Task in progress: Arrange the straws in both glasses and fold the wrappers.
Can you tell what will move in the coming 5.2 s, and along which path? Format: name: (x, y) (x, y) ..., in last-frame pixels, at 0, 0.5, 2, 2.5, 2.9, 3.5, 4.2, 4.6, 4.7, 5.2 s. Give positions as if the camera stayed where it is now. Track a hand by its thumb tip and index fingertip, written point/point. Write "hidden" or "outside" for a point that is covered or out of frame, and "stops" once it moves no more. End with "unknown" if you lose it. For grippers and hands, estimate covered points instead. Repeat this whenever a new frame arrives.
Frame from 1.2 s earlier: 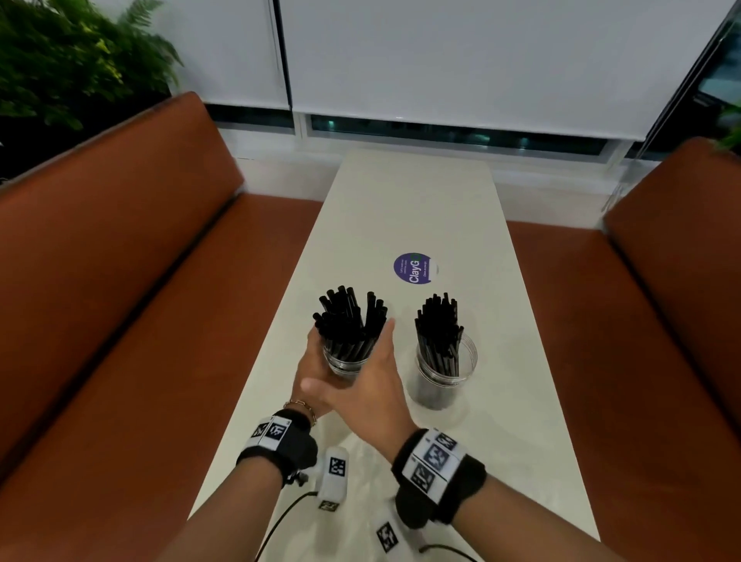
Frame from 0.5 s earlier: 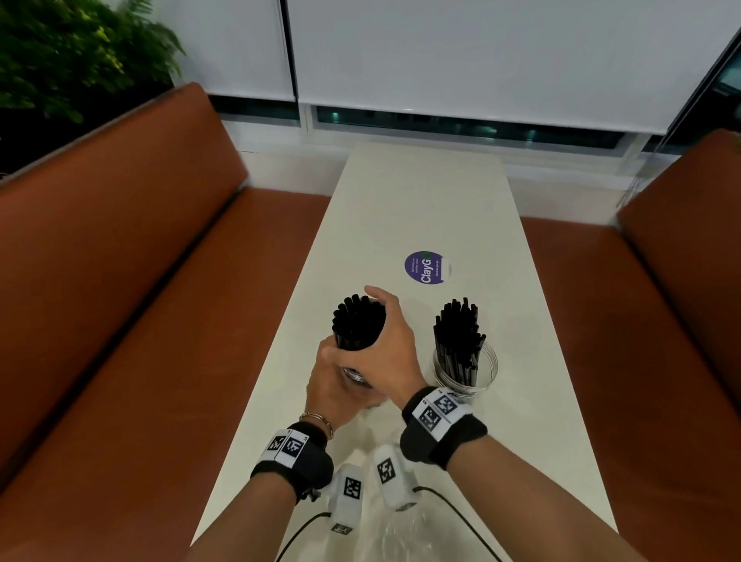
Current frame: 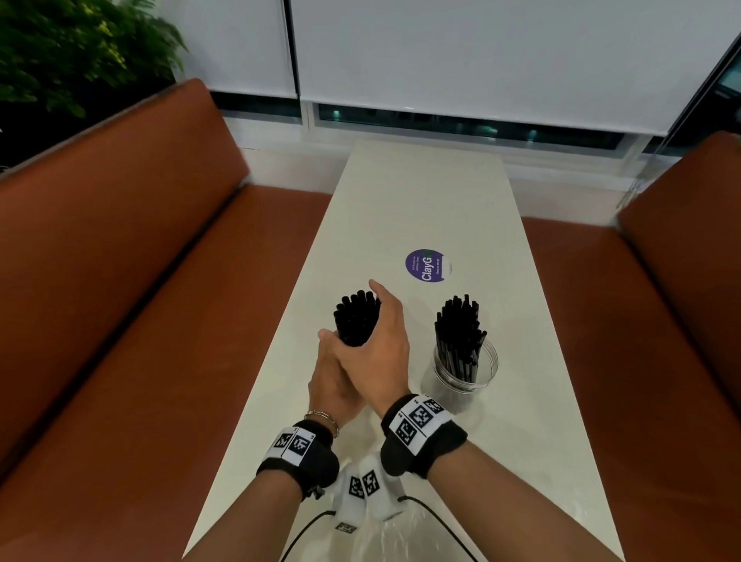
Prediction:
clear plastic wrapper: (405, 535) (405, 535) (405, 535) (449, 551) outside outside outside (477, 546) (475, 536) outside
left hand: (375, 365)/(360, 336) (374, 361)/(354, 338) (372, 441)/(321, 394) (403, 493)/(365, 461) (400, 547)/(389, 513) outside (407, 528)/(416, 521) (420, 446)/(411, 470) (418, 446)/(403, 465) (468, 489)/(458, 449)
right hand: (324, 332)/(371, 284) (328, 327)/(375, 288) (518, 533)/(566, 483) (521, 548)/(534, 515) (571, 519)/(563, 515) outside outside outside outside outside/(535, 483)

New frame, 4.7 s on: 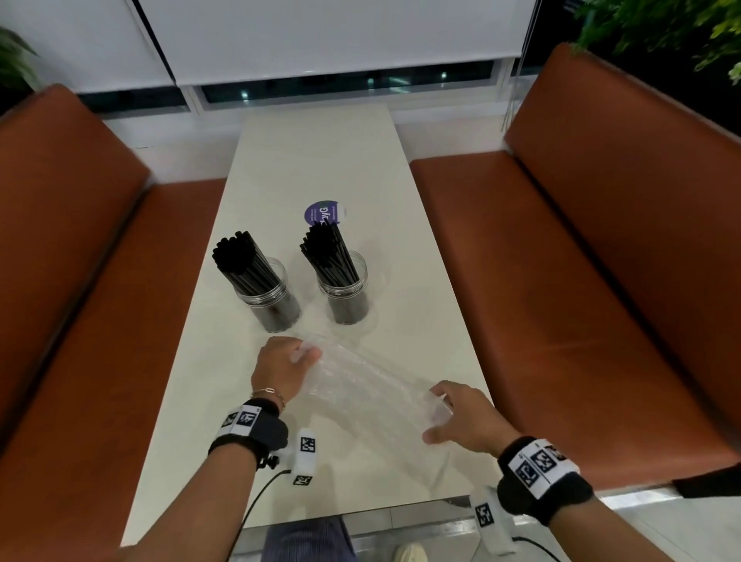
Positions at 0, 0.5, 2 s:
clear plastic wrapper: (373, 400) (383, 428) (398, 429)
left hand: (318, 349)/(306, 365) (347, 360)/(337, 336) (394, 428)/(385, 407)
right hand: (423, 442)/(428, 403) (382, 424)/(407, 347) (446, 377)/(426, 356)

